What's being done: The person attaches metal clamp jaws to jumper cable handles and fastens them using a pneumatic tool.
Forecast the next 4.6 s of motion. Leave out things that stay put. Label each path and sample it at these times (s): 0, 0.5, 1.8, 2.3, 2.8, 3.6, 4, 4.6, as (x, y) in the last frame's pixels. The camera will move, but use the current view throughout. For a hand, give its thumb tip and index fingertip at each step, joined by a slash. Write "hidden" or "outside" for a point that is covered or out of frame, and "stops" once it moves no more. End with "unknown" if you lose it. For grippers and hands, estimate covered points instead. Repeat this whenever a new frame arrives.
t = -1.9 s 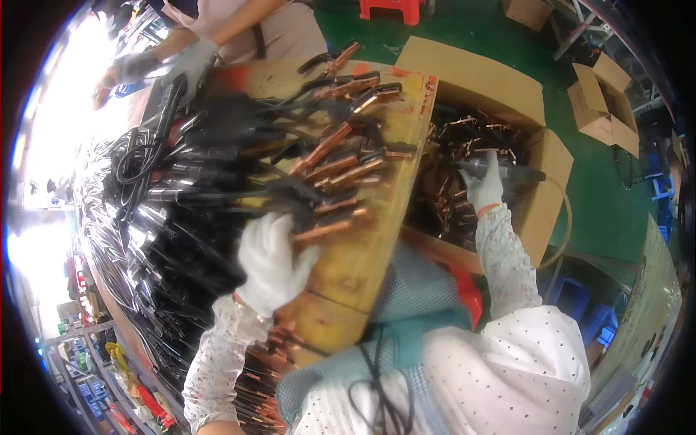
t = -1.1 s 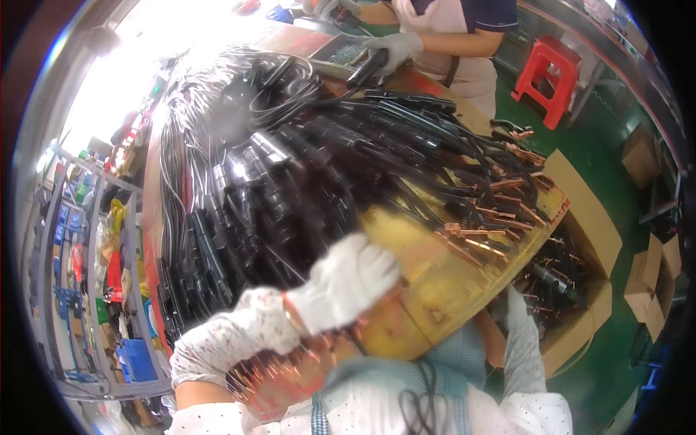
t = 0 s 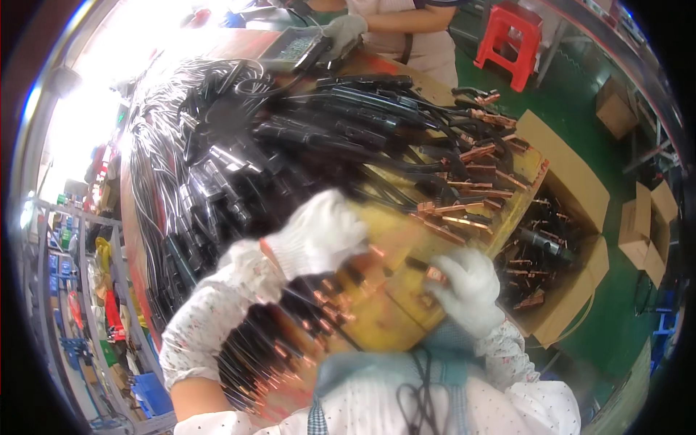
copper clamp with black grip: (430, 270) (430, 254) (437, 267) (415, 258) (408, 262) (393, 261) (396, 259) (419, 261)
black jumper cable: (350, 228) (345, 244) (359, 239) (357, 240) (355, 244) (344, 238) (341, 228) (354, 238)
left hand: (354, 245)/(348, 242) (367, 279)/(361, 275) (384, 250)/(392, 242) (384, 256)/(388, 246) (382, 260)/(382, 257) (358, 264)/(364, 259) (362, 253)/(374, 240) (376, 256)/(400, 243)
right hand: (431, 281)/(436, 260) (430, 263)/(438, 243) (429, 272)/(431, 263) (403, 270)/(407, 244) (408, 272)/(400, 248) (389, 267)/(391, 247) (411, 270)/(416, 247) (539, 231)/(534, 231)

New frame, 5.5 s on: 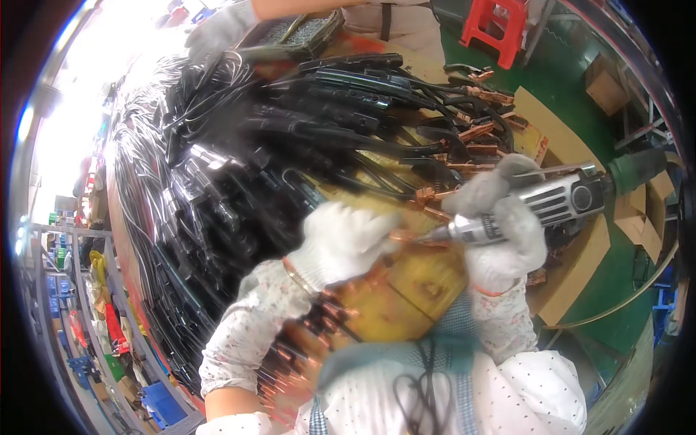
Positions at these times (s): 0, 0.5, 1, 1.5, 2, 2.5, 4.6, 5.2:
silver pneumatic screwdriver: (544, 203) (524, 222) (521, 235) (520, 235) (519, 240) (571, 227) (543, 225) (543, 225)
copper clamp with black grip: (415, 238) (411, 236) (413, 234) (414, 234) (419, 219) (427, 197) hidden hidden
black jumper cable: (346, 220) (344, 223) (345, 223) (344, 224) (332, 227) (343, 200) hidden hidden
black jumper cable: hidden hidden hidden hidden hidden hidden (319, 236) (351, 227)
left hand: (382, 240)/(390, 223) (388, 248)/(381, 237) (384, 243)/(380, 238) (387, 243)/(385, 234) (374, 235)/(372, 235) (373, 191)/(375, 174) (345, 262)/(337, 262) (367, 249)/(366, 246)
right hand: (506, 209)/(500, 153) (454, 226)/(467, 170) (424, 241)/(452, 194) (427, 246)/(438, 214) (397, 204)/(400, 220) (575, 219)/(576, 212) (442, 193)/(445, 199) (414, 219)/(424, 212)

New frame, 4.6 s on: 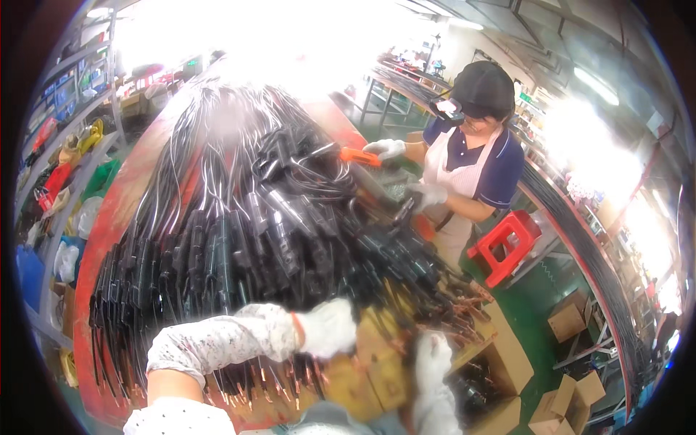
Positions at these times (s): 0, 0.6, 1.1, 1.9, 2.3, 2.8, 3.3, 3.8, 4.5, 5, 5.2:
copper clamp with black grip: hidden hidden hidden (410, 369) (426, 367) (415, 362) (420, 368) (412, 360) (406, 376) (387, 366) (387, 365)
black jumper cable: (332, 318) (349, 327) (353, 330) (345, 337) (355, 333) (364, 338) (365, 341) (363, 334) (364, 341) stops
left hand: (336, 345)/(332, 341) (351, 347)/(351, 344) (367, 354)/(357, 346) (341, 361)/(340, 353) (366, 355)/(363, 349) (376, 357)/(379, 352) (382, 359)/(379, 355) (369, 344)/(373, 341) (376, 353)/(383, 349) (372, 353)/(371, 351) (374, 354)/(370, 352)
right hand: (422, 336)/(421, 340) (392, 345)/(401, 344) (421, 349)/(419, 349) (396, 366)/(406, 362) (414, 363)/(418, 364) (404, 366)/(417, 353) (407, 368)/(419, 358) (401, 367)/(412, 346) (412, 373)/(410, 366) (379, 374)/(390, 355) (378, 375)/(392, 354)

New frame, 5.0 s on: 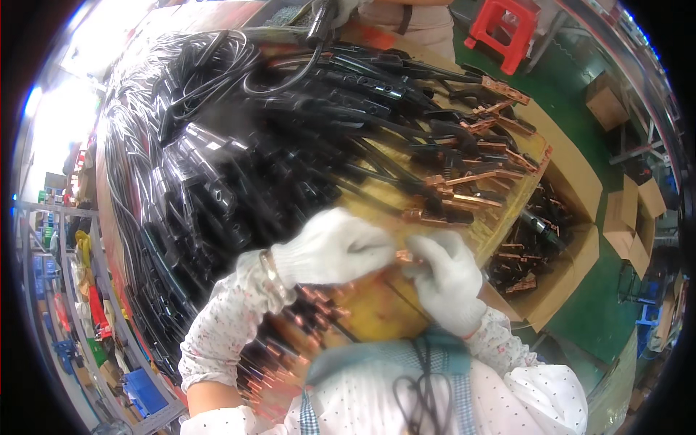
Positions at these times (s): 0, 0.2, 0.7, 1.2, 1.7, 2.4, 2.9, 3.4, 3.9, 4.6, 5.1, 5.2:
silver pneumatic screwdriver: (541, 227) (541, 227) (541, 227) (541, 227) (541, 227) (541, 227) (541, 227) (541, 227) (532, 228) (624, 210) (548, 229) (548, 232)
copper clamp with black grip: (413, 258) (413, 258) (406, 265) (402, 262) (402, 261) (393, 259) (389, 257) (409, 256) (404, 260) (419, 249) (416, 245) (415, 245)
black jumper cable: (359, 246) (359, 248) (357, 253) (359, 252) (359, 250) (344, 247) (342, 247) (350, 245) (349, 249) (363, 242) (354, 238) (356, 237)
left hand: (381, 258)/(381, 252) (383, 260)/(380, 254) (379, 264)/(373, 264) (384, 260)/(375, 262) (383, 254)/(374, 260) (365, 265)/(359, 260) (361, 269)/(348, 264) (374, 267)/(391, 231) (371, 266)/(389, 239) (393, 254)/(402, 232) (396, 257)/(381, 242) (400, 256)/(379, 243)
right hand: (408, 271)/(410, 243) (408, 273)/(411, 243) (419, 277)/(402, 250) (406, 270)/(402, 250) (405, 274)/(401, 252) (392, 272)/(396, 248) (396, 267)/(394, 252) (521, 240)/(521, 237) (505, 219)/(518, 221) (659, 225)/(650, 202) (507, 208)/(505, 150) (500, 228)/(510, 163)

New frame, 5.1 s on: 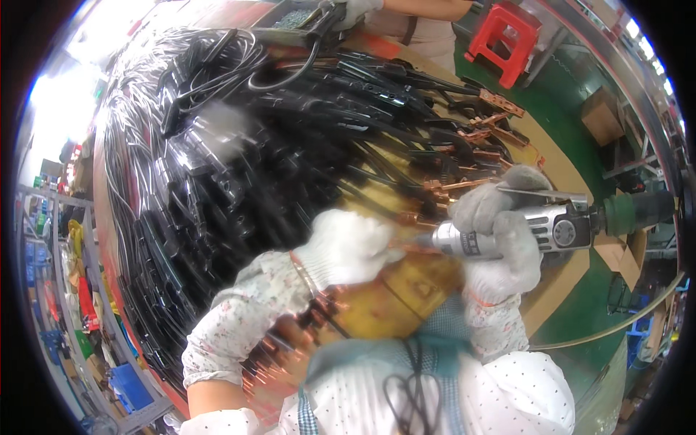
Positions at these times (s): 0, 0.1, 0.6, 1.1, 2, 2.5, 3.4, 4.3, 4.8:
silver pneumatic screwdriver: (541, 229) (535, 232) (521, 231) (510, 233) (533, 251) (570, 249) (535, 241) stops
copper clamp with black grip: (413, 246) (412, 246) (413, 242) (414, 238) (424, 218) (430, 206) hidden hidden hidden
black jumper cable: (353, 237) (355, 236) (356, 237) (360, 239) (350, 242) (370, 208) hidden hidden hidden
black jumper cable: hidden hidden hidden hidden hidden hidden (294, 195) (342, 216) (365, 250)
left hand: (394, 257)/(379, 242) (397, 256)/(377, 243) (402, 251)/(381, 243) (397, 254)/(377, 250) (390, 249)/(380, 244) (394, 208)/(402, 196) (308, 195)/(324, 150) (358, 250)/(360, 248) (383, 268)/(394, 257)
right hand: (504, 208)/(503, 157) (498, 225)/(508, 167) (454, 241)/(468, 181) (470, 241)/(483, 192) (449, 246)/(465, 210) (577, 239)/(569, 234) (476, 254)/(481, 248) (566, 235)/(544, 224) (413, 288)/(420, 266)

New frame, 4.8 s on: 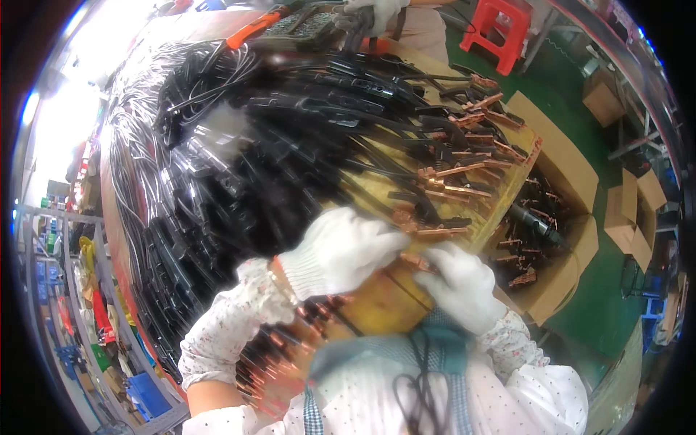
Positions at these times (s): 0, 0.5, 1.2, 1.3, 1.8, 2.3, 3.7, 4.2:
silver pneumatic screwdriver: (536, 226) (536, 226) (536, 226) (536, 226) (536, 226) (536, 226) (602, 230) (539, 227)
copper clamp with black grip: (420, 262) (413, 260) (400, 261) (399, 263) (389, 261) (392, 261) (434, 244) (429, 245)
black jumper cable: (364, 241) (365, 242) (364, 249) (364, 250) (346, 251) (350, 248) (372, 235) (371, 236)
left hand: (383, 259)/(394, 247) (389, 259)/(401, 245) (387, 258)/(379, 260) (387, 261)/(377, 264) (350, 261)/(356, 262) (365, 260)/(371, 258) (406, 254)/(405, 234) (404, 254)/(398, 240)
right hand: (416, 277)/(421, 254) (403, 273)/(413, 250) (393, 273)/(402, 256) (392, 275)/(400, 257) (386, 271)/(400, 258) (391, 271)/(400, 259) (635, 217)/(633, 195) (499, 224)/(504, 158)

